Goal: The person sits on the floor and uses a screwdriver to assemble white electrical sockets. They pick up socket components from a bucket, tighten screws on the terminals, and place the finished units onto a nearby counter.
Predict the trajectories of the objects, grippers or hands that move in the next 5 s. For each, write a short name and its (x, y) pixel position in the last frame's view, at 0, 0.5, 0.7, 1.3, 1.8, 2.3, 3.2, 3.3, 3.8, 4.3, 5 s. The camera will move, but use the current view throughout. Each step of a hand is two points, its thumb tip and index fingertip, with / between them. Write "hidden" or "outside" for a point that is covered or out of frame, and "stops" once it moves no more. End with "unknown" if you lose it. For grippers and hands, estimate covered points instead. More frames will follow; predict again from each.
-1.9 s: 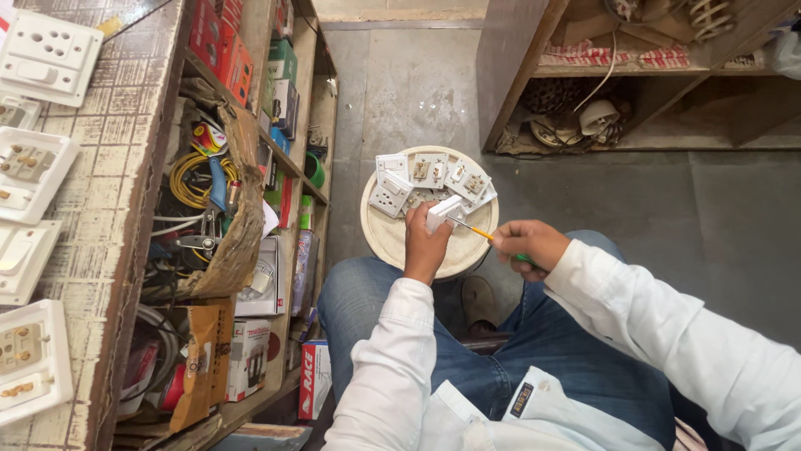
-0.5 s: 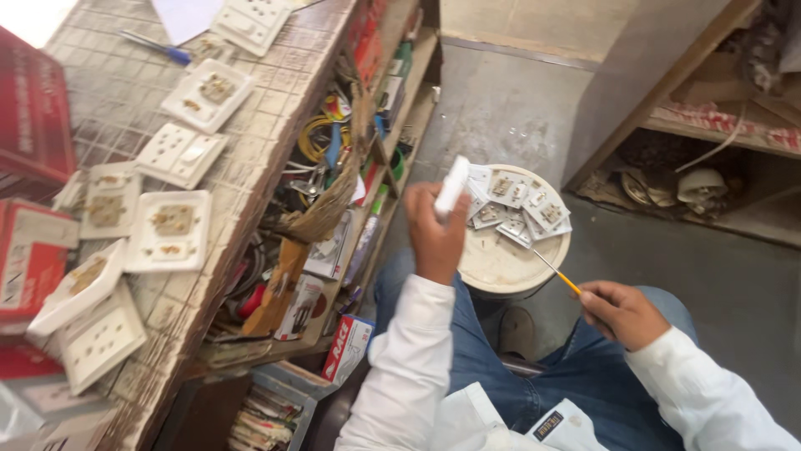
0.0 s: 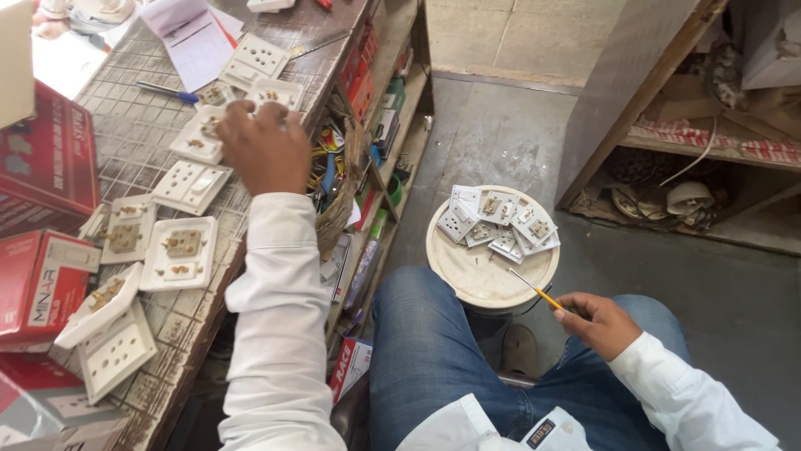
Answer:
yellow and green screwdriver: (551, 301) (563, 321) (568, 329) (574, 298) (581, 267) (568, 263) (548, 255) stops
white switch socket plate: (270, 5) (270, 5) (285, 13) (440, 64) (502, 243) (501, 246) (497, 239) stops
left hand: (293, 114)/(277, 107) (291, 6)/outside (284, 20)/(269, 12) (415, 63)/(418, 64) (507, 246)/(501, 223) (508, 250)/(504, 228) (511, 250)/(507, 237) (511, 250)/(506, 237) (509, 245)/(502, 232) (507, 243)/(496, 229) (507, 245)/(495, 229)
right hand: (557, 313)/(553, 309) (572, 334)/(569, 330) (572, 342)/(571, 330) (539, 355)/(517, 321) (599, 280)/(594, 256) (579, 275)/(581, 265) (563, 273)/(555, 263) (560, 273)/(559, 262) (558, 264)/(566, 258) (553, 266)/(567, 253) (551, 265)/(567, 250)

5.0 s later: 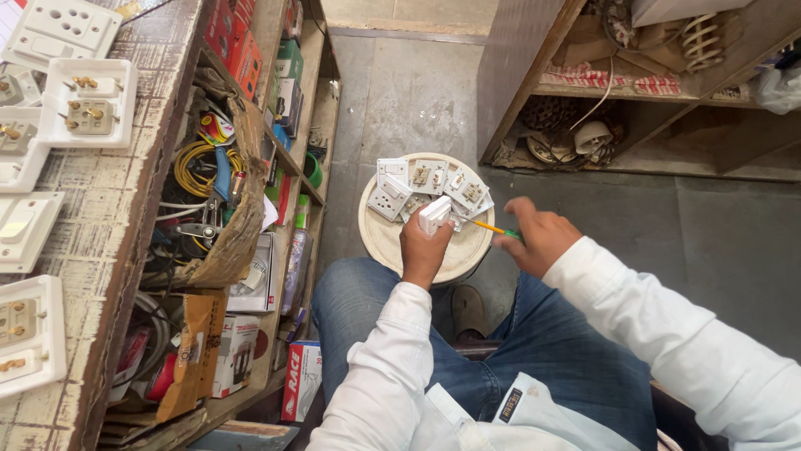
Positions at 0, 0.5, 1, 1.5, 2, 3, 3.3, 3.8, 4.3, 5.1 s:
yellow and green screwdriver: (497, 229) (499, 229) (502, 227) (491, 230) (513, 235) (497, 231) (500, 232) (494, 234) (494, 234) (504, 242)
white switch socket plate: (436, 215) (436, 216) (437, 216) (438, 211) (446, 220) (454, 223) (452, 224) (452, 219) stops
right hand: (500, 238)/(514, 219) (503, 236)/(517, 224) (505, 239)/(521, 231) (500, 247)/(509, 239) (524, 242)/(523, 233) (507, 247)/(509, 232) (509, 246)/(520, 234) (503, 241)/(516, 237) (504, 240)/(515, 234) (510, 235)/(502, 251)

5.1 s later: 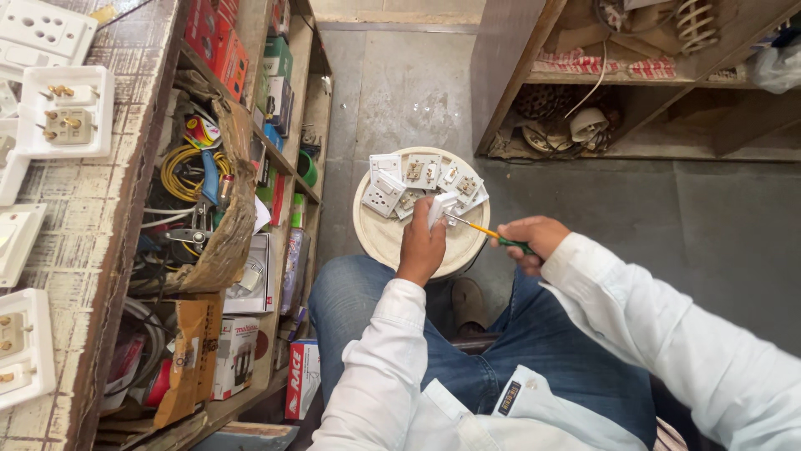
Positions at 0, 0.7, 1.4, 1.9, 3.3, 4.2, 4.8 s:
yellow and green screwdriver: (496, 236) (497, 218) (502, 219) stops
left hand: (442, 219)/(436, 201) (441, 222)/(424, 189) stops
right hand: (501, 228)/(495, 245) (507, 226)/(506, 209) (512, 230)/(510, 217) stops

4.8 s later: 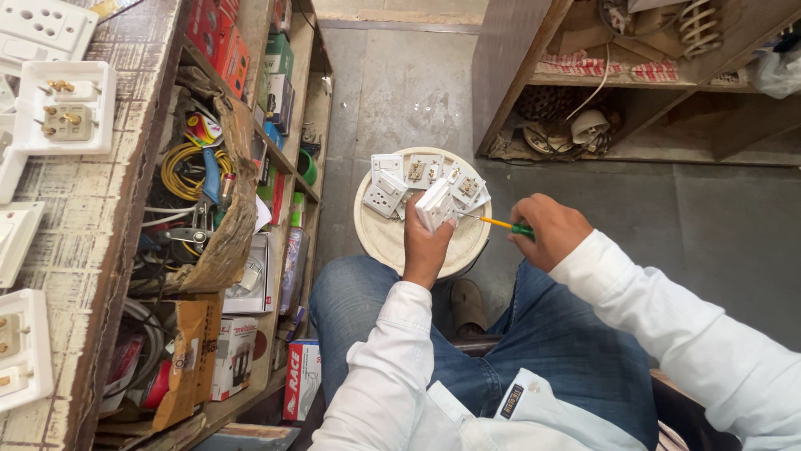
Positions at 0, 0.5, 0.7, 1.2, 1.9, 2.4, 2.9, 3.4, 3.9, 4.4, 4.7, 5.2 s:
yellow and green screwdriver: (506, 225) (507, 223) (508, 228) (508, 232) (498, 240) (503, 241) (510, 231) (504, 225) (496, 227) (493, 223) stops
right hand: (510, 237)/(519, 221) (515, 234)/(527, 228) (511, 239)/(520, 219) (512, 240)/(517, 224) (508, 244)/(503, 246) (507, 237)/(500, 255) (519, 241)/(524, 227) (510, 236)/(514, 224) (505, 241)/(506, 229) (502, 236)/(504, 219) (503, 237)/(509, 223) (501, 228)/(512, 224)

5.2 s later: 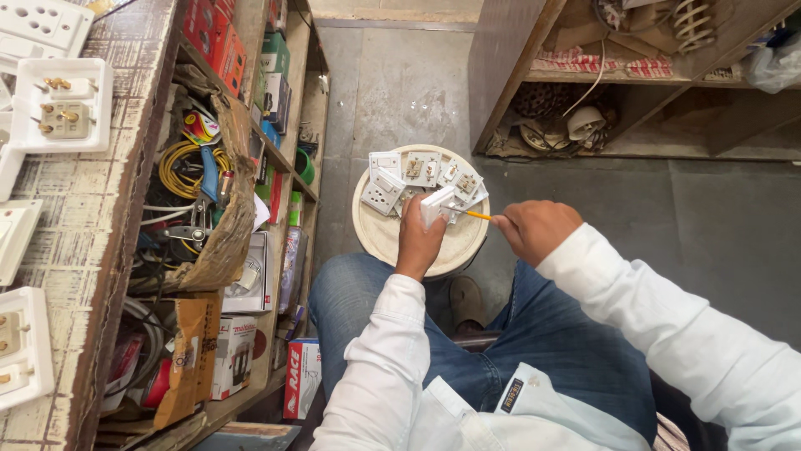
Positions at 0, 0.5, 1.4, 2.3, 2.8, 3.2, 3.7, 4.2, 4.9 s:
yellow and green screwdriver: (484, 217) (490, 220) (491, 217) (489, 217) (490, 221) (481, 224) (496, 235) (477, 234) (483, 220)
white switch socket plate: (439, 207) (439, 207) (439, 208) (438, 211) (439, 211) (438, 212) (440, 217) (440, 221) (417, 218)
left hand: (444, 218)/(434, 198) (444, 217)/(434, 198) (445, 220)/(434, 198) (443, 220)/(432, 201) (443, 221)/(432, 202) (444, 223)/(433, 206) (445, 228)/(434, 210) (444, 231)/(433, 212) (422, 216)/(411, 209)
right hand: (498, 224)/(509, 219) (496, 227)/(506, 211) (498, 231)/(508, 216) (497, 229)/(509, 219) (495, 234)/(512, 231) (497, 240)/(495, 225) (504, 221)/(501, 225) (506, 255)/(491, 232) (497, 231)/(485, 235)

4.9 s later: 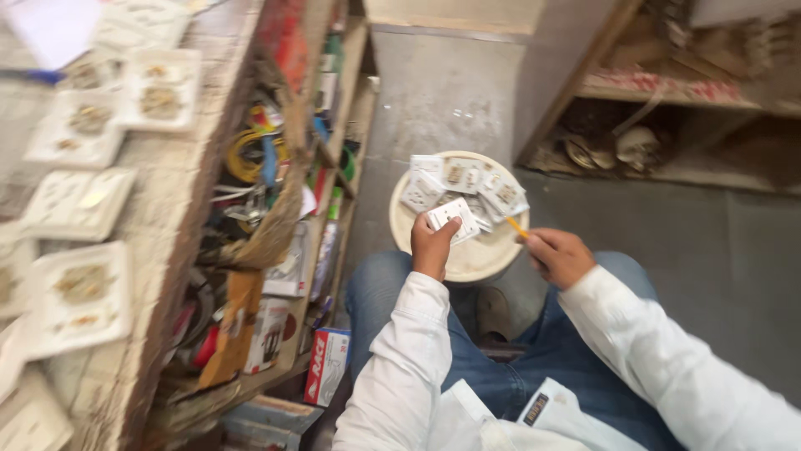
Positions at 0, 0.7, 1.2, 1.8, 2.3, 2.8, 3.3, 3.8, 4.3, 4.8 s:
yellow and green screwdriver: (519, 229) (512, 248) (512, 249) (514, 247) (512, 242) (513, 240) (509, 245) (511, 236) (511, 231) (511, 225)
white switch socket plate: (453, 220) outside (176, 11) stops
white socket plate with brass terminals: (79, 128) (79, 128) (93, 127) (22, 128) (43, 146) stops
white socket plate with brass terminals: (9, 355) (9, 355) (9, 355) (9, 355) (9, 355) (9, 355) (12, 353) outside outside outside
flat white socket plate with ceramic back: (10, 269) (10, 269) (10, 269) (10, 269) (0, 276) outside outside stops
left hand: (459, 219)/(449, 210) outside (107, 123)/(35, 101) (41, 144)/outside (40, 277)/(28, 214) outside (23, 360)/outside outside outside (35, 394)/outside
right hand: (533, 242)/(519, 244) (512, 259)/(513, 259) (511, 261)/(512, 259) (513, 257)/(515, 255) (515, 253)/(516, 251) (514, 251)/(515, 249) (511, 256)/(513, 255) (514, 246)/(514, 246) (514, 243)/(515, 243) (515, 236)/(516, 235)

